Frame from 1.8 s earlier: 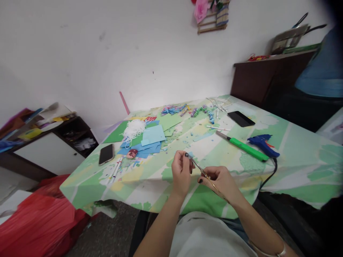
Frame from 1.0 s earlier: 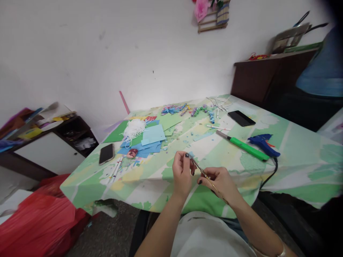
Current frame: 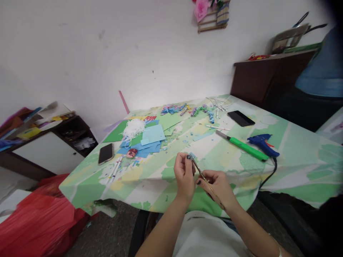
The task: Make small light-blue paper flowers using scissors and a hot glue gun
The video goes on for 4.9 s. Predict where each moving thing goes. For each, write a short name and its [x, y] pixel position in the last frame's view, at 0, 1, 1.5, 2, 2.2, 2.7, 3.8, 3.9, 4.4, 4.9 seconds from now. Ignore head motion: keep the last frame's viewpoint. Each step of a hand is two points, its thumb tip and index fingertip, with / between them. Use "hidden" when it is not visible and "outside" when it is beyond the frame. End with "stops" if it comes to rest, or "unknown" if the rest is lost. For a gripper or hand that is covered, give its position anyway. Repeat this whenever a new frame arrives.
small light-blue paper flower piece: [192, 156] [194, 155] [194, 156] [194, 156] [195, 156] [197, 157] [200, 160] stops
left hand: [189, 156]/[191, 163] [191, 155]/[192, 162] [192, 155]/[192, 160] [191, 156]/[192, 161] [192, 156]/[193, 161] [195, 156]/[195, 161] [200, 162]/[199, 167] [200, 161]/[198, 166] [200, 163]/[199, 166] [198, 163]/[198, 165]
right hand: [194, 183]/[202, 186] [194, 179]/[199, 187] [198, 182]/[200, 186] [198, 181]/[199, 186] [198, 181]/[200, 186] stops

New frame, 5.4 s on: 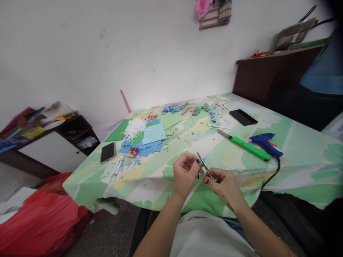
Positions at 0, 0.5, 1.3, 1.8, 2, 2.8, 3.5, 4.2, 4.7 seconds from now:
gold-handled scissors: [209, 173] [209, 173] [210, 174] [210, 174] [210, 175] [210, 174] [205, 142] stops
small light-blue paper flower piece: [200, 161] [199, 160] [196, 158] [196, 158] [196, 158] [195, 157] [189, 145] [188, 132] [189, 131]
left hand: [199, 161]/[198, 162] [199, 159]/[197, 160] [196, 158]/[192, 156] [195, 158]/[192, 157] [195, 158]/[192, 156] [196, 158]/[191, 155] [188, 146]/[189, 145] [188, 132]/[188, 131] [189, 132]/[189, 131]
right hand: [202, 179]/[208, 184] [203, 180]/[212, 185] [203, 181]/[210, 186] [203, 181]/[209, 186] [203, 182]/[208, 186] [203, 182]/[209, 186] [209, 147]/[207, 145] [188, 134]/[189, 135] [189, 133]/[189, 134]

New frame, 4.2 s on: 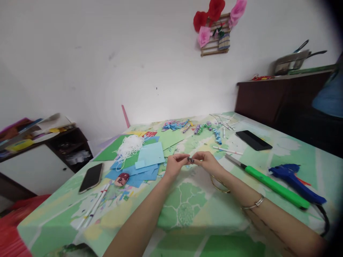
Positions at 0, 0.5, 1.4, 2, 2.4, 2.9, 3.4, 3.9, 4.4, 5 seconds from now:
small light-blue paper flower piece: [190, 158] [191, 157] [191, 157] [192, 159] [193, 160] [191, 159] [191, 159] [191, 162] [192, 169] [192, 169]
left hand: [190, 158]/[190, 156] [192, 159]/[192, 156] [191, 158]/[193, 157] [190, 159]/[193, 159] [192, 161]/[195, 160] [191, 160]/[191, 159] [191, 159]/[192, 160] [190, 162]/[190, 162] [191, 169]/[193, 170] [193, 171]/[190, 169]
right hand: [191, 160]/[191, 161] [192, 159]/[192, 161] [192, 158]/[192, 160] [194, 162]/[193, 162] [196, 161]/[194, 162] [197, 160]/[194, 161] [192, 161]/[192, 162] [195, 165]/[194, 166] [194, 173]/[196, 175] [193, 170]/[193, 171]

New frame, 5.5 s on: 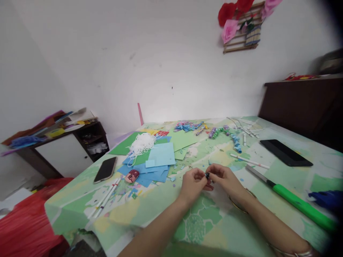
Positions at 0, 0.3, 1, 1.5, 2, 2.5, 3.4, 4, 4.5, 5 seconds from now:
small light-blue paper flower piece: [207, 174] [205, 175] [181, 175] [178, 177] hidden hidden hidden hidden hidden hidden
light-blue paper strip: hidden hidden [224, 171] [224, 171] [222, 170] [216, 159] [219, 151] [214, 153] stops
left hand: [210, 177]/[207, 178] [205, 178]/[205, 179] [179, 176]/[182, 179] [175, 175]/[176, 176] [189, 169]/[191, 169] [213, 163]/[211, 163] [214, 166]/[213, 164] [214, 167]/[212, 166] [216, 168]/[209, 164] [214, 166]/[210, 163]
right hand: [208, 175]/[208, 176] [206, 176]/[206, 177] [230, 162]/[228, 157] [226, 173]/[222, 170] [230, 169]/[226, 169] [218, 164]/[217, 163] [217, 166]/[217, 165] [215, 167]/[217, 166] [216, 167]/[221, 167] [214, 167]/[218, 165]

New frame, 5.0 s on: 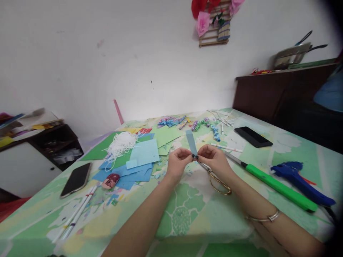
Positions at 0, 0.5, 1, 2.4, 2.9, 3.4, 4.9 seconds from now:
light-blue paper strip: [191, 143] [192, 143] [191, 143] [186, 147] [185, 146] [184, 146] [189, 151]

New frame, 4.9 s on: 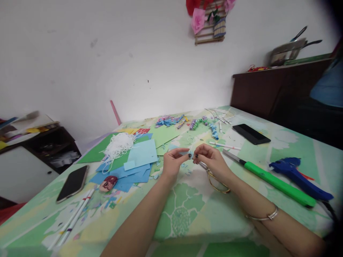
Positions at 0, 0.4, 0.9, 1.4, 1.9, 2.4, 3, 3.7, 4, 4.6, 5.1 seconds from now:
gold-handled scissors: [212, 177] [212, 177] [212, 177] [212, 177] [212, 177] [213, 175] [212, 162] [202, 165] stops
light-blue paper strip: [185, 151] [187, 151] [188, 152] [187, 152] [187, 143] [170, 136] [179, 137] [192, 142] stops
left hand: [191, 155]/[189, 150] [193, 156]/[189, 147] [186, 152]/[182, 144] [193, 157]/[187, 145] [194, 155]/[184, 146] [178, 147]/[176, 147] [182, 149]/[178, 148] [186, 157]/[181, 150] [188, 158]/[184, 150] stops
right hand: [196, 156]/[197, 154] [194, 159]/[196, 154] [195, 163]/[195, 154] [192, 157]/[195, 159] [193, 155]/[194, 156] [215, 172]/[217, 170] [212, 168]/[208, 159] [198, 168]/[199, 172] stops

